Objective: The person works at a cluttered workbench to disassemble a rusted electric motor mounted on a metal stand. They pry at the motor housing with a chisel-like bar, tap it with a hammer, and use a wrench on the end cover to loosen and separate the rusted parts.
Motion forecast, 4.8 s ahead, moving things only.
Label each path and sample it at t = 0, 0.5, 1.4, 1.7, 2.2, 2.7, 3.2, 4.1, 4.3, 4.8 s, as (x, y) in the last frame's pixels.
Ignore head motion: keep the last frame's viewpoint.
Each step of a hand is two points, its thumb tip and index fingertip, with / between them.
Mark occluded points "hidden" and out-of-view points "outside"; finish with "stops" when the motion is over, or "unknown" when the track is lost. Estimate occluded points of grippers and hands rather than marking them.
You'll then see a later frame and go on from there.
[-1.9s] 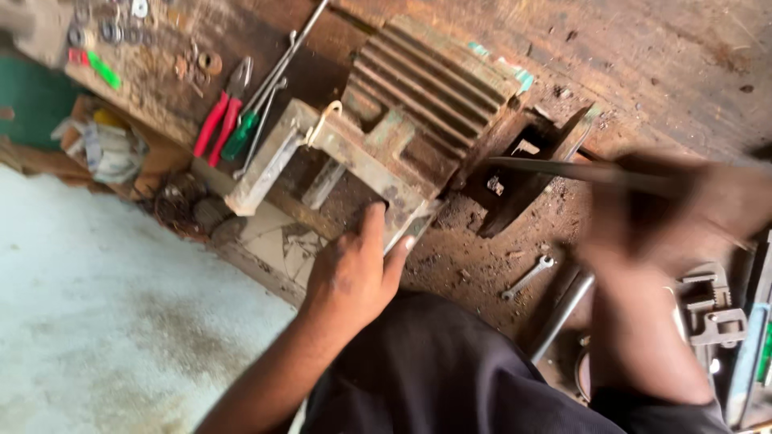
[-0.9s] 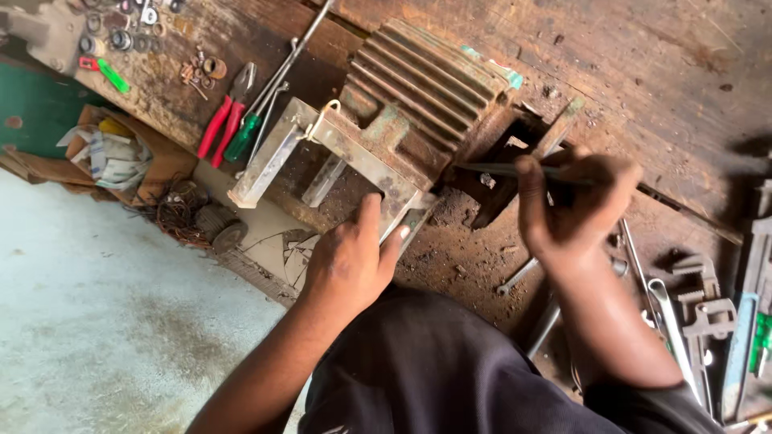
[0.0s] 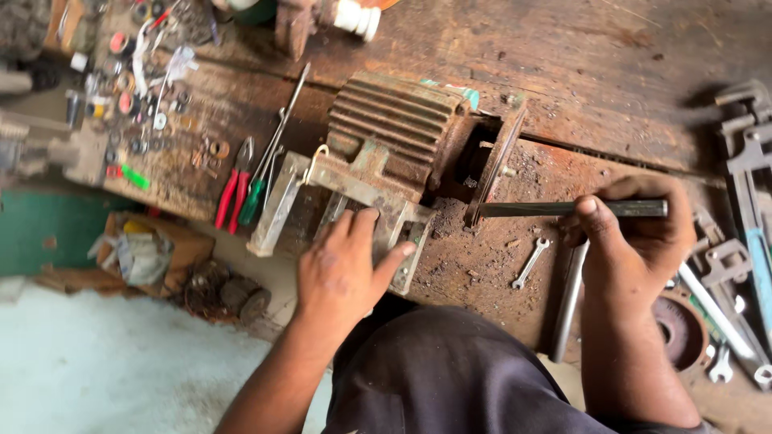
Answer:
rusty finned electric motor on metal stand: (401, 154) (416, 157) (413, 161) (409, 153) (408, 138) (409, 141) (411, 145) stops
flat steel chisel: (573, 209) (514, 213) (497, 256) (469, 234) (468, 230) (464, 216) (479, 241) (491, 264) (484, 255) (480, 229)
left hand: (408, 249)/(369, 220) (357, 220)/(375, 158) (350, 221)/(375, 161) (348, 213)/(369, 152) (343, 199)/(369, 140) (345, 203)/(368, 143) (346, 203)/(372, 143) (348, 209)/(374, 147) (351, 205)/(377, 143) (357, 205)/(377, 147)
right hand: (581, 193)/(612, 196) (512, 205)/(552, 206) (496, 247)/(520, 248) (467, 236)/(495, 243) (460, 229)/(483, 251) (456, 221)/(489, 232) (473, 243)/(499, 249) (490, 264)/(513, 270) (478, 237)/(498, 243) (476, 223)/(487, 223)

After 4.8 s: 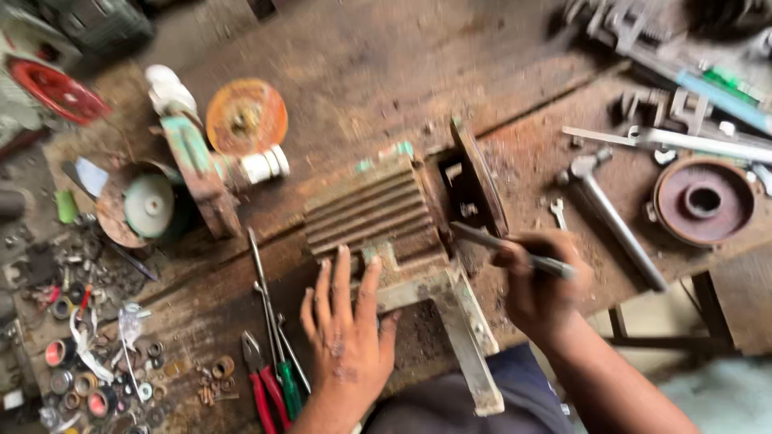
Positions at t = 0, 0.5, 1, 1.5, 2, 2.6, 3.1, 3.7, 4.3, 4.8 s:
flat steel chisel: (513, 250) (520, 247) (559, 245) (534, 198) (524, 202) (558, 203) (542, 206) (546, 199) (555, 196) (579, 222)
left hand: (393, 318)/(372, 258) (397, 315)/(374, 259) (401, 308)/(375, 256) (402, 305)/(361, 257) (408, 310)/(365, 261) (406, 312)/(366, 262) (407, 313)/(365, 262) (410, 314)/(366, 262) (407, 312)/(366, 260) (401, 308)/(363, 260)
right hand: (507, 248)/(512, 240) (515, 238)/(524, 232) (546, 245)/(543, 228) (515, 196)/(527, 189) (493, 212)/(505, 216) (514, 206)/(528, 194) (516, 201)/(526, 193) (517, 190)/(523, 186) (522, 194)/(531, 194) (595, 219)/(574, 212)

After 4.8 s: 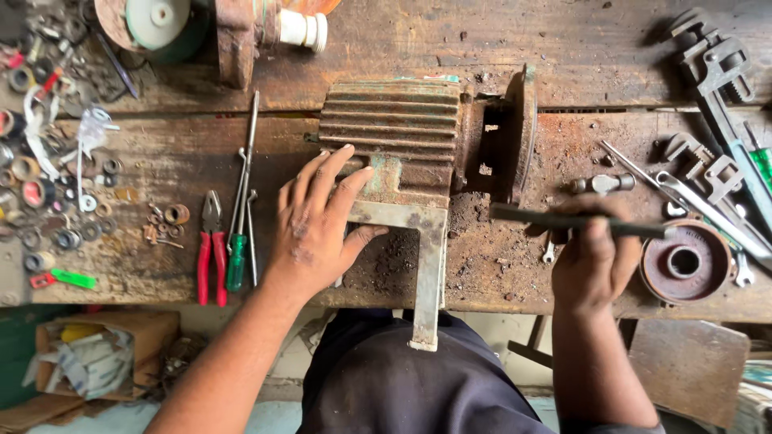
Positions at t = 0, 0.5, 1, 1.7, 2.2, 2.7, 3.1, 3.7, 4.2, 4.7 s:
rusty finned electric motor on metal stand: (413, 154) (408, 158) (403, 162) (399, 164) stops
flat steel chisel: (579, 223) (509, 248) (505, 285) (502, 264) (517, 288) (494, 262) (494, 270) (498, 283) (499, 272) (530, 299)
left hand: (378, 231)/(365, 169) (361, 238)/(373, 172) (350, 247)/(363, 180) (344, 251)/(366, 191) (345, 249)/(366, 188) (344, 244)/(364, 182) (347, 242)/(361, 183) (341, 244)/(360, 183) (341, 238)/(360, 179) (342, 233)/(361, 177)
right hand: (594, 226)/(579, 212) (500, 252)/(522, 242) (491, 278)/(513, 268) (505, 265)/(526, 264) (506, 281)/(525, 274) (489, 263)/(505, 250) (484, 260)/(495, 249) (480, 268)/(496, 257) (486, 267)/(497, 251) (513, 280)/(524, 267)

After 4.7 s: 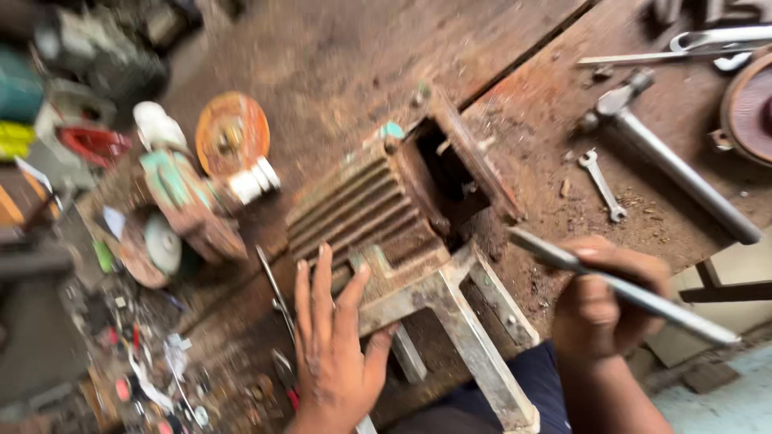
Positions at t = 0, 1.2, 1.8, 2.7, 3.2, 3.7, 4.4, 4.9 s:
rusty finned electric motor on metal stand: (386, 227) (384, 231) (387, 233) (390, 231) (390, 233) (392, 230) (383, 224) (366, 210)
flat steel chisel: (621, 287) (481, 162) (465, 156) (513, 175) (490, 198) (523, 197) (527, 271) (503, 308)
left hand: (384, 329)/(361, 270) (391, 312)/(343, 246) (396, 327)/(351, 251) (396, 333)/(355, 253) (394, 326)/(353, 251) (395, 325)/(353, 249) (344, 306)/(318, 226) (330, 305)/(301, 225)
right hand: (584, 276)/(587, 253) (458, 160)/(494, 149) (434, 171)/(454, 158) (456, 180)/(478, 165) (472, 192)/(496, 178) (469, 194)/(489, 180) (543, 287)/(536, 266) (493, 316)/(492, 292)

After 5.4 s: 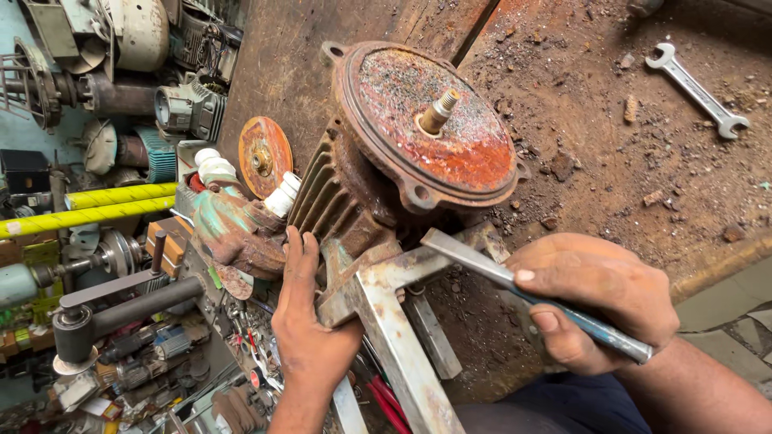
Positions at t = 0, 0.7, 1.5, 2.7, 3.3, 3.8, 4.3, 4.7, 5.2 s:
rusty finned electric motor on metal stand: (376, 187) (381, 200) (379, 199) (368, 199) stops
flat steel chisel: (536, 295) (509, 285) (501, 255) (537, 281) (541, 275) (523, 271) (501, 255) (505, 256) (499, 257)
right hand: (539, 304)/(529, 269) (506, 288)/(496, 261) (516, 276)/(503, 261) (587, 292)/(578, 276) (569, 274)/(560, 260) (549, 275)/(541, 264) (557, 266)/(551, 254) (557, 262)/(549, 250) (554, 271)/(546, 259)

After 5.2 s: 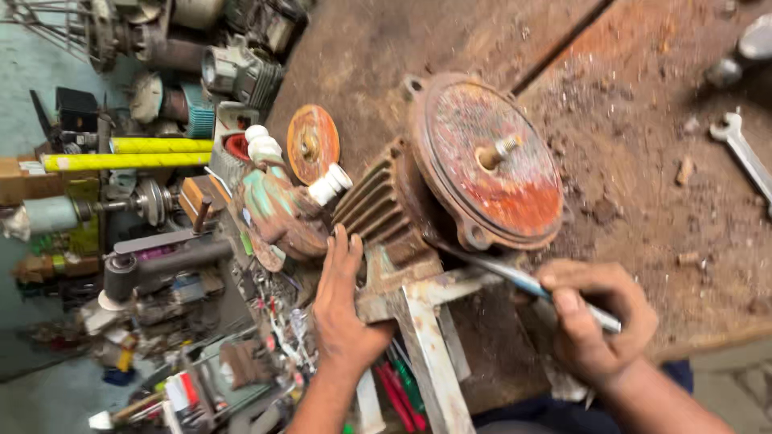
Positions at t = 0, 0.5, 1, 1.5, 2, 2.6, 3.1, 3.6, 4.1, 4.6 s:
flat steel chisel: (526, 283) (543, 296) (558, 304) (603, 313) (585, 308) (505, 280) (666, 332) (671, 324) (575, 338) (560, 342)
left hand: (401, 294)/(352, 235) (394, 298)/(354, 235) (395, 298)/(353, 232) (403, 299)/(354, 234) (396, 300)/(354, 238) (403, 297)/(355, 239) (402, 299)/(356, 237) (398, 303)/(355, 233) (362, 292)/(356, 240) (359, 286)/(357, 241)
right hand: (577, 307)/(571, 294) (581, 313)/(578, 292) (593, 312)/(586, 296) (620, 324)/(610, 306) (573, 311)/(566, 294) (562, 324)/(560, 303) (724, 355)/(713, 347) (702, 380)/(706, 341) (598, 389)/(611, 343) (542, 338)/(529, 322)

